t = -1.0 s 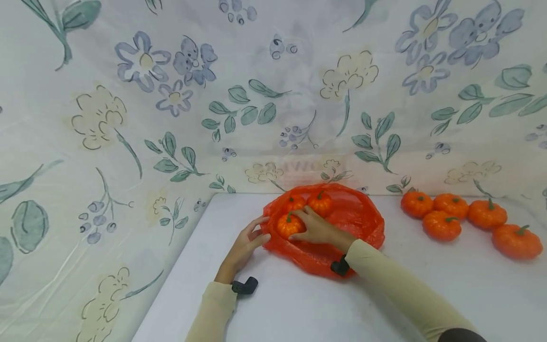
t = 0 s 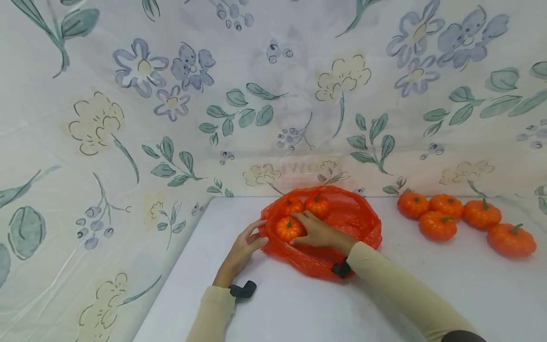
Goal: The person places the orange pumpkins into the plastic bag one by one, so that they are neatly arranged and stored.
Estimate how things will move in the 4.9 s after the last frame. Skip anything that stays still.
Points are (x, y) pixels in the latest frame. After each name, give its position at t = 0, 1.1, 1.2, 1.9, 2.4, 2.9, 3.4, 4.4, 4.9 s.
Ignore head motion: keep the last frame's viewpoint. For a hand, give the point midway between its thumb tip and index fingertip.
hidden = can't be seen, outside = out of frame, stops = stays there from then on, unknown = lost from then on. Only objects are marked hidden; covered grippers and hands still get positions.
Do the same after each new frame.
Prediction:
right hand: (276, 226) (371, 205) (377, 205) (449, 203) unknown

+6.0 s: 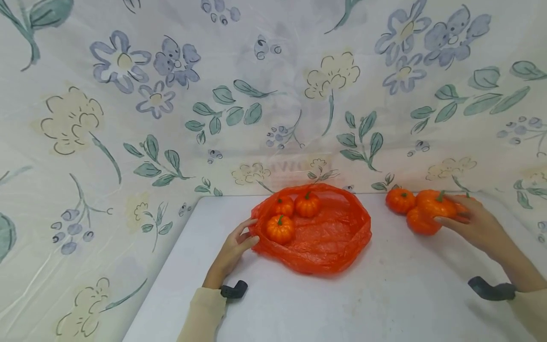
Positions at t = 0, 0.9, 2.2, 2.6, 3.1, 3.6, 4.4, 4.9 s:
small orange pumpkin: (438, 208) (381, 194) (319, 200) (323, 201) (329, 202) stops
right hand: (420, 205) (366, 192) (305, 199) (310, 199) (316, 199) stops

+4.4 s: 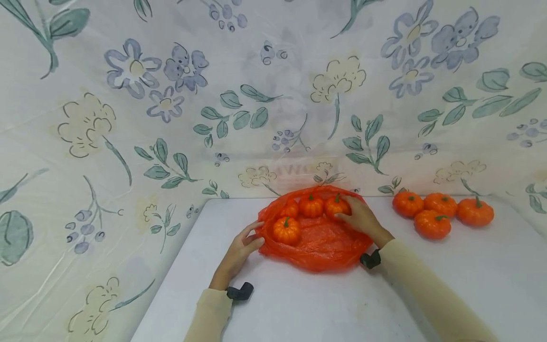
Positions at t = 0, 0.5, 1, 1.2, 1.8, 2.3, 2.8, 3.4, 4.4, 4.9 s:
right hand: (323, 205) (324, 204) (323, 203) (324, 203) (337, 202) (382, 200) (418, 200) (421, 217) (419, 221) (416, 217)

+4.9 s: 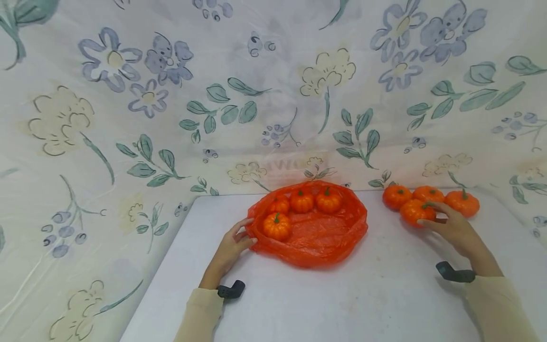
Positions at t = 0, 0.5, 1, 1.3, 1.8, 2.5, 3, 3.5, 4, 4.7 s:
small orange pumpkin: (418, 213) (401, 207) (375, 198) (357, 191) (336, 190) (311, 199) (302, 209) (301, 215) stops
right hand: (405, 211) (389, 205) (360, 196) (343, 191) (323, 189) (297, 199) (289, 207) (288, 213) stops

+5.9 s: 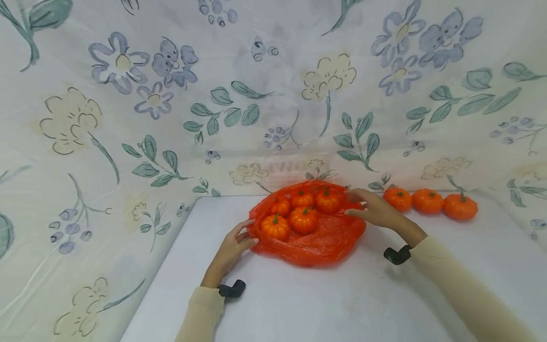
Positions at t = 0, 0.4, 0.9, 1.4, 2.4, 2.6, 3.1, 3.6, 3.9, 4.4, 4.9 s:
small orange pumpkin: (460, 207) (460, 207) (460, 207) (459, 207) (460, 207) (464, 208) (462, 200) (434, 194) (413, 191) (370, 192) (340, 203)
right hand: (330, 202) (371, 189) (429, 179) (444, 197) (449, 202) (452, 203) (450, 196) (420, 190) (397, 187) (355, 190) (326, 202)

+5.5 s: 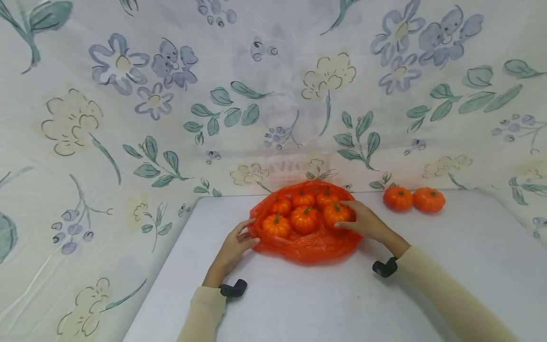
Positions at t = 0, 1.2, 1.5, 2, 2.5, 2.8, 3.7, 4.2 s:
right hand: (323, 213) (321, 219) (322, 219) (329, 216) (367, 199) (400, 189) (414, 193) (415, 196)

